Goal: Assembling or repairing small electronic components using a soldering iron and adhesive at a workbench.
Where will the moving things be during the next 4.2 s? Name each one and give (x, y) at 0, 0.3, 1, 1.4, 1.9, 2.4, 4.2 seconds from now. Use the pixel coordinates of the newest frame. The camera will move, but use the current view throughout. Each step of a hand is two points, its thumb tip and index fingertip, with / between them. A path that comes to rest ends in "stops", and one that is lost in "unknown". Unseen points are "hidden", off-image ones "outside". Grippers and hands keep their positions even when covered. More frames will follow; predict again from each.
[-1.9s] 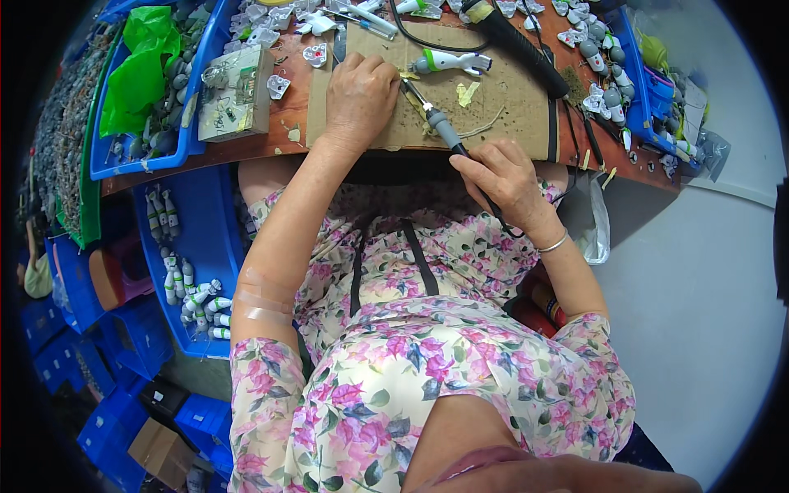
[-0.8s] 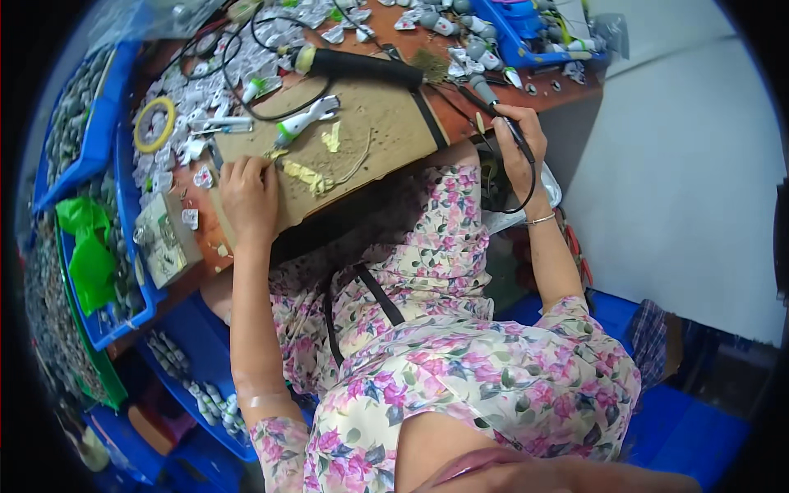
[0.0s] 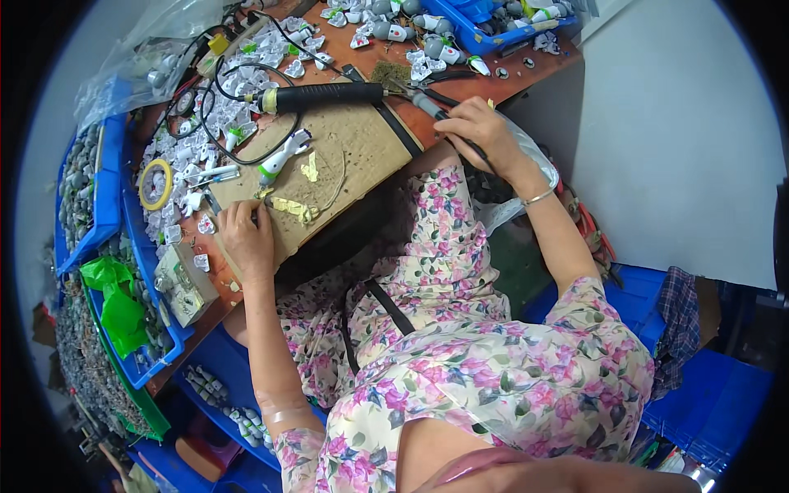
grey and black soldering iron: (441, 116) (447, 87) (466, 92) (453, 96) (236, 180) (224, 191) hidden
left hand: (258, 206)/(256, 205) (260, 204)/(257, 204) (260, 204)/(256, 204) (269, 195)/(265, 200) (272, 192)/(269, 195) (269, 187)/(263, 181) (274, 188)/(266, 182)
right hand: (451, 133)/(442, 126) (468, 86)/(460, 88) (488, 91)/(477, 92) (468, 112)/(461, 101) (252, 164)/(245, 168) (233, 178)/(228, 178) unknown

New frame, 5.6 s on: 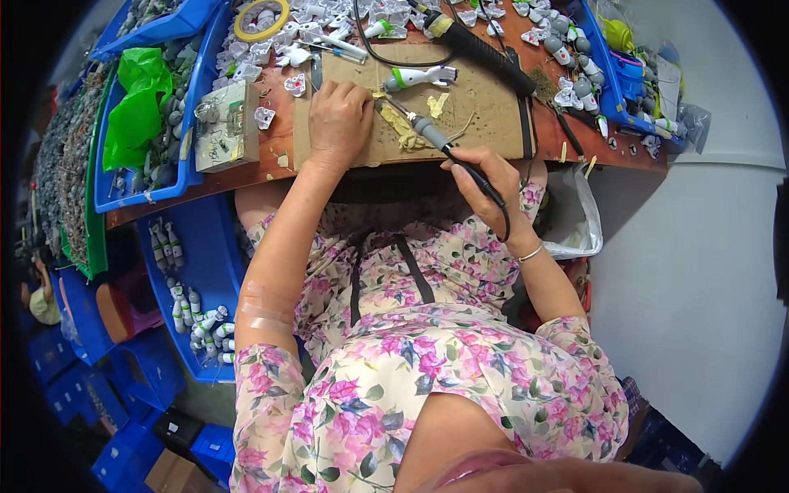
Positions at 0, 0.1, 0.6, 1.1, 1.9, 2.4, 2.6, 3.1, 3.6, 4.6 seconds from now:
grey and black soldering iron: (445, 145) (439, 150) (431, 152) (428, 156) (430, 157) (434, 97) (360, 73) (346, 67) (344, 66) (458, 119)
left hand: (369, 101)/(365, 103) (370, 100)/(365, 102) (370, 102)/(367, 102) (371, 101)/(368, 102) (373, 103)/(367, 102) (374, 102)/(370, 101) (380, 99)/(373, 100) (378, 97)/(374, 93) (376, 97)/(372, 87) (371, 100)/(367, 102)
right hand: (457, 169)/(455, 151) (450, 173)/(448, 156) (441, 174)/(436, 160) (442, 183)/(431, 168) (444, 184)/(432, 169) (459, 117)/(449, 102) (386, 72)/(375, 69) (370, 60)/(360, 58) (367, 60)/(356, 59) (475, 137)/(468, 125)

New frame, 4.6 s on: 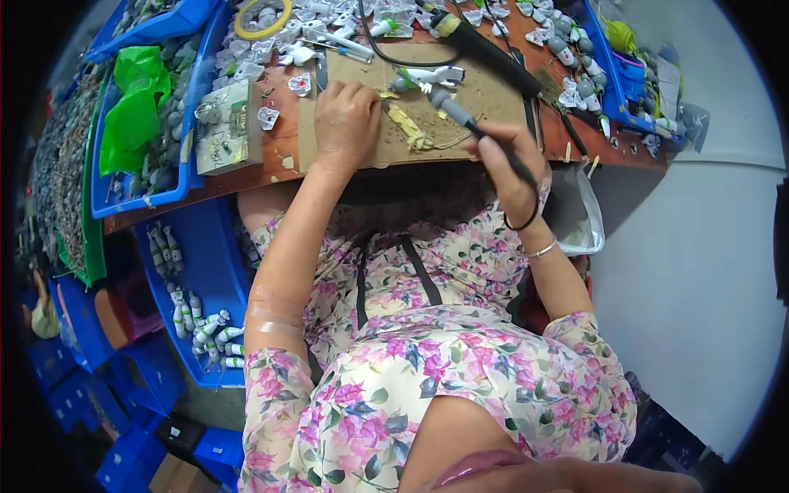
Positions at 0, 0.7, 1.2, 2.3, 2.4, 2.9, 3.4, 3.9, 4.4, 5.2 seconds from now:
grey and black soldering iron: (469, 122) (433, 160) stops
right hand: (485, 140)/(478, 128) (444, 186)/(437, 172) (447, 191)/(440, 173) stops

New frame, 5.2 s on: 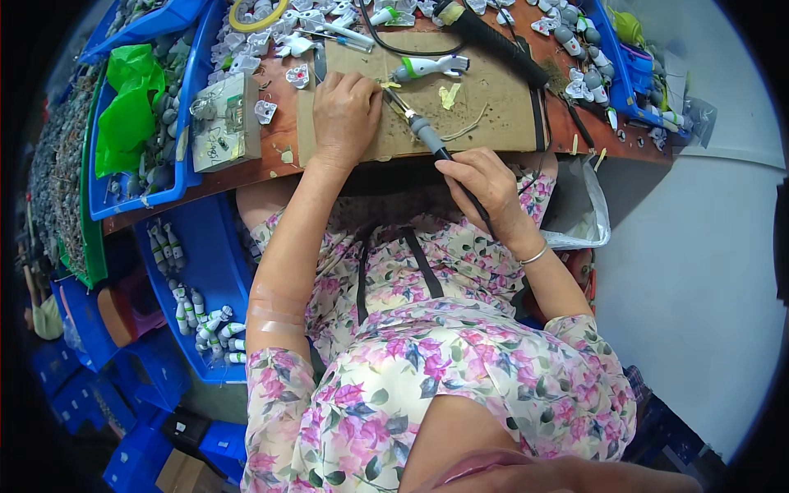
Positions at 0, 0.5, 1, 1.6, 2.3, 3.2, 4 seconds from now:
grey and black soldering iron: (439, 149) (439, 149) hidden hidden (541, 39) hidden hidden

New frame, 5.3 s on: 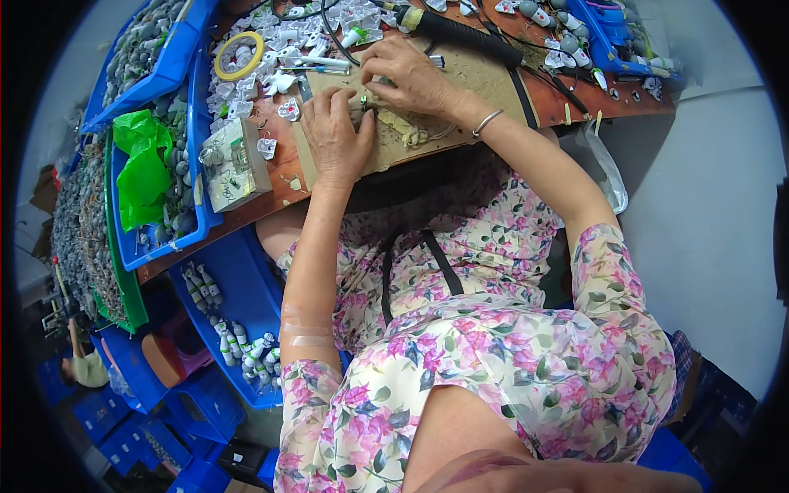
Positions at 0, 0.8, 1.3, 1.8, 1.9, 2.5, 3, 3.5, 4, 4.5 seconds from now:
small grey plastic shell: (356, 117) (336, 120) (343, 122) (347, 118) (345, 119) hidden hidden hidden hidden hidden
left hand: (368, 112)/(352, 92) (344, 129)/(319, 94) (347, 132)/(330, 101) (349, 126)/(330, 96) (349, 128)/(329, 99) (235, 145)/(231, 136) (238, 143)/(238, 135) stops
right hand: (370, 87)/(370, 79) (492, 74)/(480, 62) (292, 100)/(297, 93) (289, 98)/(293, 95) (282, 104)/(282, 99) (258, 129)/(262, 127) (257, 136)/(258, 131) (255, 139)/(261, 138) stops

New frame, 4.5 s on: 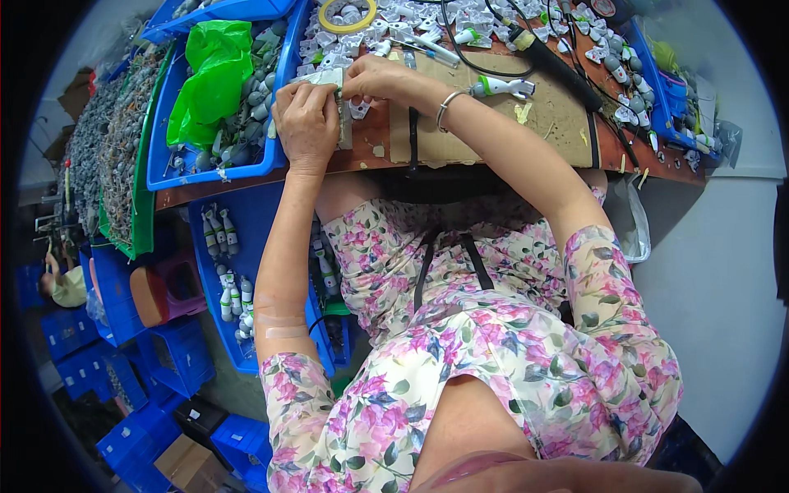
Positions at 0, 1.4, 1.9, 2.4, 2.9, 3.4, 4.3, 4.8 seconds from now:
crumpled yellow tape strip: (486, 129) (486, 129) (486, 129) (481, 121) (485, 121) (492, 121) (533, 138) (533, 138)
left hand: (330, 95)/(333, 89) (429, 110)/(444, 77) (427, 107)/(440, 82) (424, 105)/(437, 78) (425, 107)/(440, 78) (425, 106)/(440, 82) (441, 136)/(430, 108) (427, 126)/(429, 100)
right hand: (340, 94)/(345, 98) (500, 109)/(499, 97) (496, 113)/(496, 105) (469, 123)/(480, 115) (469, 125)/(479, 116) (471, 127)/(483, 114) (335, 104)/(346, 105) (464, 106)/(456, 80)

